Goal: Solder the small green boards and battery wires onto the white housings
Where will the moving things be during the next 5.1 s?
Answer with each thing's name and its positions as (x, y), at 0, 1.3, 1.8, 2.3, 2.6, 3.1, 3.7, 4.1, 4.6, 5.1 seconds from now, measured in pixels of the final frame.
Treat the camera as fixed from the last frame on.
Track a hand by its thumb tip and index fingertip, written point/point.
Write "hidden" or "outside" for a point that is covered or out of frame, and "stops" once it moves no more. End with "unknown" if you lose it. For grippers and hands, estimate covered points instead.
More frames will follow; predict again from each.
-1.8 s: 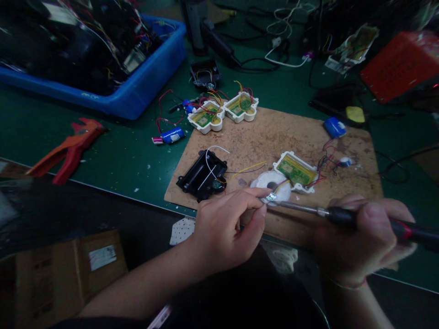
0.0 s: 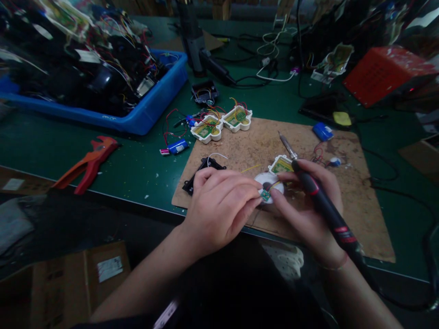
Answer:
black and red soldering iron: (310, 185) hidden (332, 208) (326, 208) (325, 209) (324, 209) (334, 199) (305, 184) stops
left hand: (255, 197)/(259, 197) (258, 202)/(258, 207) (256, 201)/(257, 206) (256, 201)/(258, 206) (256, 201)/(257, 206) (255, 201)/(258, 206) (255, 202)/(258, 206) (256, 202)/(259, 205) (249, 177)/(247, 162) (258, 201)/(258, 204)

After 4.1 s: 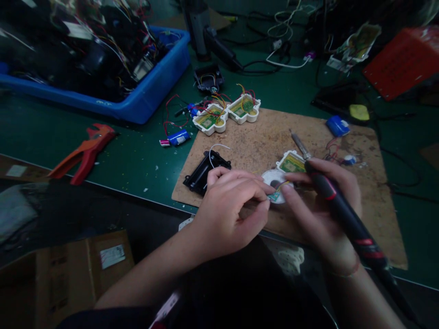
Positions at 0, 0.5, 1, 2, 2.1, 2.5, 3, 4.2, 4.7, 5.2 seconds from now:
black and red soldering iron: (322, 186) (324, 187) (324, 186) (324, 186) (344, 184) (379, 206) hidden (344, 218) (346, 219) (330, 199)
left hand: (264, 202)/(267, 206) (257, 174)/(255, 157) (266, 202)/(266, 205) (265, 205)/(262, 209) (264, 206)/(260, 209) (263, 206)/(258, 211) (264, 206)/(261, 210) stops
right hand: (281, 192)/(311, 161) (281, 192)/(311, 161) (282, 191)/(310, 161) (281, 191)/(311, 161) (313, 184)/(339, 158) (437, 215)/(370, 193) unknown

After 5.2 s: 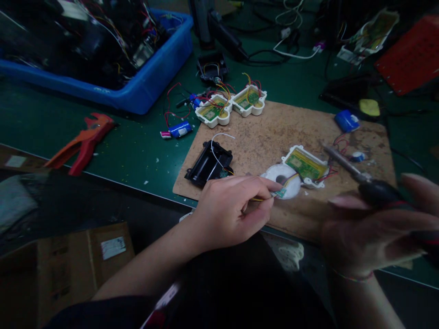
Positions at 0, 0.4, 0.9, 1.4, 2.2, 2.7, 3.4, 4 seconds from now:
black and red soldering iron: (340, 195) (328, 179) (329, 181) (329, 181) (330, 182) (336, 193) (347, 214) (351, 216)
left hand: (267, 203)/(267, 206) (266, 193)/(271, 190) (233, 146)/(245, 135) (269, 196)/(270, 198) (270, 193)/(272, 197) (268, 193)/(268, 198) stops

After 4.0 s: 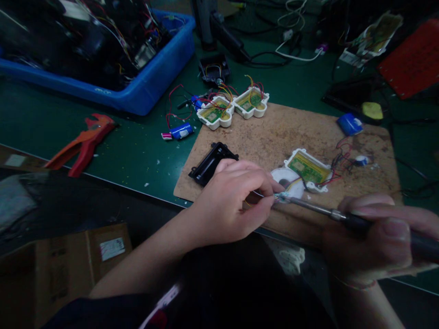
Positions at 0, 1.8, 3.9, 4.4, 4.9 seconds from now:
black and red soldering iron: (359, 224) outside (424, 70) stops
white housing with circuit board: (309, 170) (309, 170) outside outside outside
left hand: (270, 199)/(272, 203) (274, 197)/(280, 206) outside (192, 73)/(182, 42) (216, 123)/(208, 101)
right hand: (384, 220)/(356, 216) (384, 68)/(380, 81) unknown

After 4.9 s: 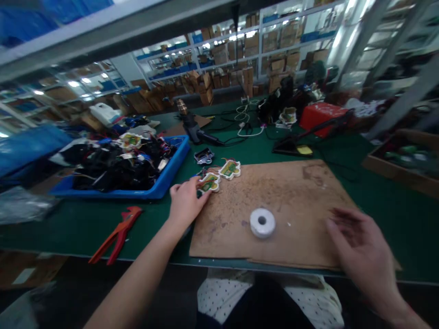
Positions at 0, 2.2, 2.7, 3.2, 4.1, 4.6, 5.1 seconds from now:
white housing with circuit board: (209, 183) (217, 252) (194, 250) (227, 232) (231, 233) (228, 233) (232, 233)
small green circuit board: hidden hidden (294, 221) (278, 222) (253, 223) stops
left hand: (208, 191)/(201, 180) (213, 268)/(204, 245) (186, 274)/(179, 246) (234, 248)/(218, 239) (238, 249)/(222, 238) (236, 257)/(220, 239) (241, 234)/(235, 232)

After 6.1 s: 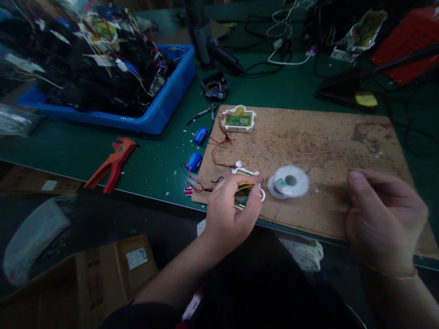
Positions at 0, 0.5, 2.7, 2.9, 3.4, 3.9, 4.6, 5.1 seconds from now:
black and red soldering iron: (385, 67) (385, 67) outside outside outside (387, 183) (372, 197) (360, 196)
white housing with circuit board: (247, 188) (247, 187) (245, 175) stops
left hand: (255, 190)/(259, 185) (246, 197)/(252, 193) (264, 192)/(278, 191) (268, 190)/(277, 192) (266, 194)/(274, 197) (272, 191)/(276, 194) stops

